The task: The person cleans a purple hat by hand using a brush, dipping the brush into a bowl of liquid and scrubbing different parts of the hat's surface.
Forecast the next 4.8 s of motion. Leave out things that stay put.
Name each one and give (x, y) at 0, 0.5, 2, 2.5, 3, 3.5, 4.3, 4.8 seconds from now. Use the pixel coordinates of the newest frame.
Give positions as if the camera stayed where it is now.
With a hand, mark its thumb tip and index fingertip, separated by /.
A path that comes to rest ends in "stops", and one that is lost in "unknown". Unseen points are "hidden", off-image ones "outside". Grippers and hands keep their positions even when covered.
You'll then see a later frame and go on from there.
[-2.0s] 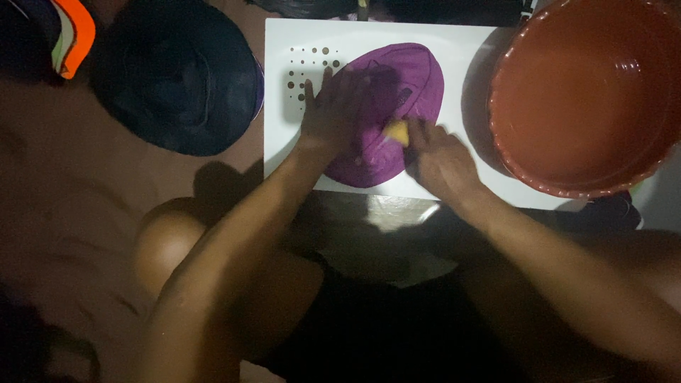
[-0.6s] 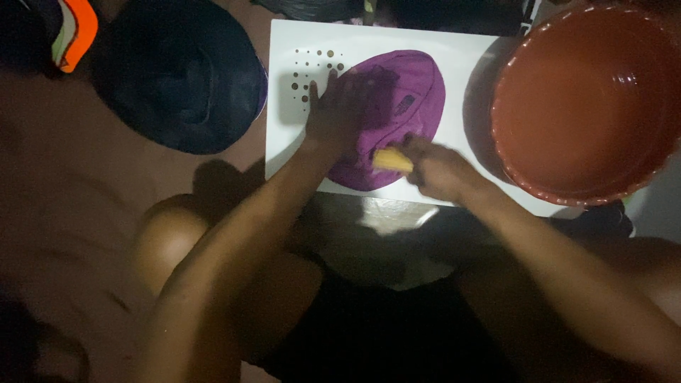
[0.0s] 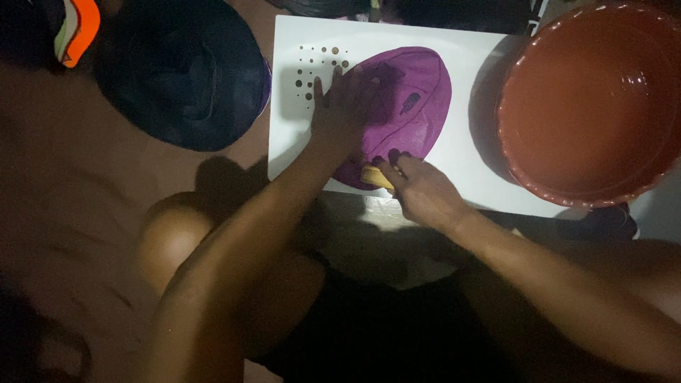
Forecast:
yellow wooden scrub brush: (382, 178) (385, 179) (392, 172) (412, 149) (386, 176) (393, 175) (411, 145) (417, 152)
left hand: (364, 110)/(375, 79) (363, 105)/(373, 76) (379, 119)/(398, 93) (380, 115)/(399, 95) (385, 109)/(397, 90) (398, 102)/(391, 79) (381, 132)/(398, 89) (391, 149)/(396, 89)
right hand: (398, 192)/(380, 161) (402, 191)/(382, 162) (405, 190)/(390, 155) (420, 167)/(420, 139) (408, 190)/(390, 160) (408, 192)/(391, 159) (415, 167)/(415, 130) (420, 177)/(419, 133)

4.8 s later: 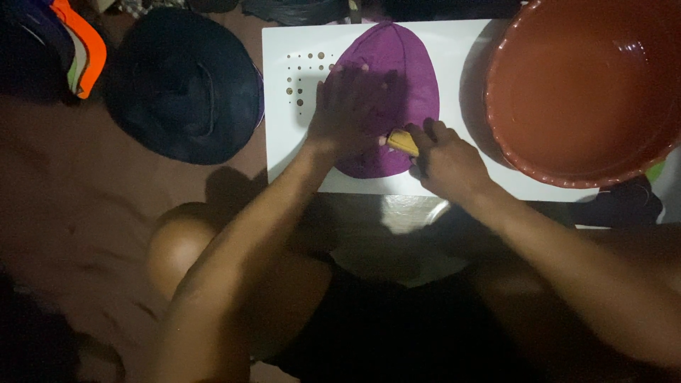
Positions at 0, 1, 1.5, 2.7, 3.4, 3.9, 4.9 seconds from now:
yellow wooden scrub brush: (409, 145) (389, 174) (402, 151) (395, 151) (404, 148) (379, 184) (407, 141)
left hand: (385, 145)/(383, 85) (362, 124)/(379, 87) (362, 122)/(374, 85) (370, 129)/(372, 83) (373, 153)/(373, 82) (378, 149)/(372, 92) (371, 159)/(373, 86)
right hand: (414, 169)/(409, 126) (399, 191)/(385, 161) (415, 170)/(407, 138) (409, 171)/(410, 150) (424, 168)/(425, 144) (388, 192)/(377, 182) (417, 159)/(401, 124)

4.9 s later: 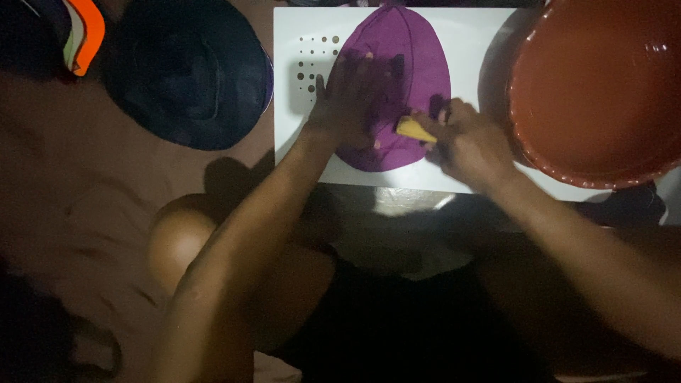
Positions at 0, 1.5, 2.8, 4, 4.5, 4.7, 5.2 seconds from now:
purple bucket hat: (390, 90) (369, 107) (366, 113) (365, 112) (368, 109) (369, 108) (379, 102)
yellow wooden scrub brush: (420, 131) (432, 108) (399, 151) (433, 105) (437, 95) (400, 127) (415, 99)
left hand: (380, 149)/(387, 72) (386, 130)/(388, 80) (384, 108)/(396, 88) (395, 87)/(383, 67) (386, 95)/(364, 74) (395, 97)/(379, 55) (362, 112)/(386, 52)
right hand: (429, 151)/(415, 113) (435, 128)/(438, 91) (408, 169)/(389, 141) (435, 127)/(445, 93) (429, 119)/(443, 79) (414, 153)/(408, 126) (416, 139)/(423, 81)

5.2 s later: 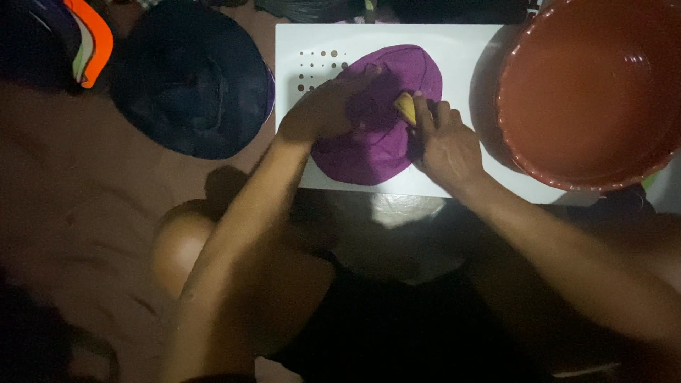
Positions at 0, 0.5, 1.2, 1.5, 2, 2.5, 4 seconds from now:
yellow wooden scrub brush: (410, 111) (390, 129) (388, 129) (412, 99) (391, 128) (388, 142) (390, 146)
left hand: (360, 123)/(382, 67) (367, 143)/(379, 75) (376, 160)/(377, 72) (372, 156)/(372, 69) (376, 160)/(372, 70) (378, 145)/(377, 78) (371, 142)/(377, 80)
right hand: (412, 149)/(417, 94) (394, 150)/(404, 132) (399, 143)/(401, 118) (418, 121)/(416, 79) (393, 144)/(408, 118) (399, 157)/(391, 134) (398, 153)/(393, 134)

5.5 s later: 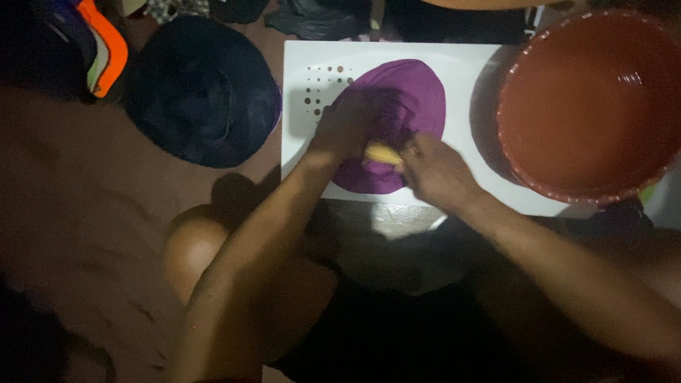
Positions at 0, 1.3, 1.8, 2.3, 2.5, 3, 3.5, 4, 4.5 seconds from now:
purple bucket hat: (385, 126) (385, 125) (376, 139) (374, 140) (379, 139) stops
yellow wooden scrub brush: (388, 156) (425, 111) (399, 122) (429, 102) (414, 101) (421, 100) (430, 80) (398, 110) (425, 106)
left hand: (373, 156)/(380, 95) (382, 123)/(376, 108) (386, 140)/(375, 113) (366, 108)/(377, 99) (370, 114)/(376, 107) (392, 120)/(388, 111) (387, 122)/(382, 106) (381, 109)/(373, 111) (384, 133)/(376, 94)
right hand: (406, 164)/(403, 157) (425, 131)/(434, 102) (401, 137)/(409, 115) (428, 126)/(438, 81) (416, 129)/(424, 112) (423, 142)/(433, 94) (429, 114)/(437, 74) (401, 124)/(410, 97) (421, 136)/(424, 102)

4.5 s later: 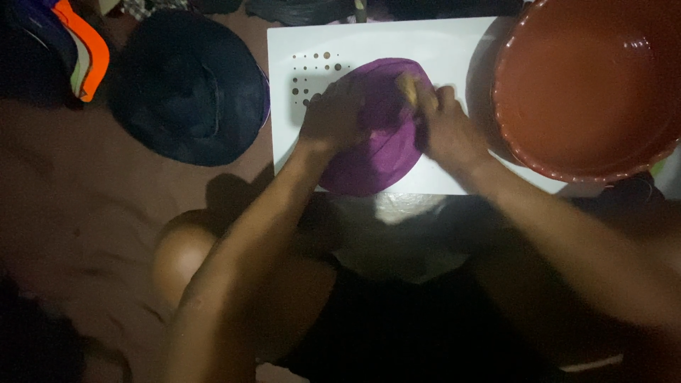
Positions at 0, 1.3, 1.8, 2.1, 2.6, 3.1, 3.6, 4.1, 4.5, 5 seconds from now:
purple bucket hat: (370, 127) (366, 127) (369, 128) (366, 126) (370, 124) (379, 114) (377, 103) (364, 112) (362, 116) (362, 119)
yellow wooden scrub brush: (414, 93) (412, 99) (383, 143) (398, 119) (382, 149) (415, 111) (396, 131) (396, 132) (407, 116) (423, 95)
left hand: (373, 123)/(363, 82) (363, 116)/(353, 94) (369, 114)/(356, 90) (377, 133)/(381, 85) (356, 125)/(355, 102) (356, 93)/(346, 107) (351, 86)/(344, 104) (357, 100)/(347, 104) (360, 102)/(359, 89) (376, 165)/(370, 120)
right hand: (411, 125)/(413, 88) (419, 131)/(418, 108) (395, 174)/(382, 140) (403, 152)/(403, 119) (396, 174)/(379, 142) (418, 142)/(410, 104) (405, 158)/(398, 132) (407, 159)/(409, 143) (411, 144)/(415, 113) (420, 115)/(423, 87)

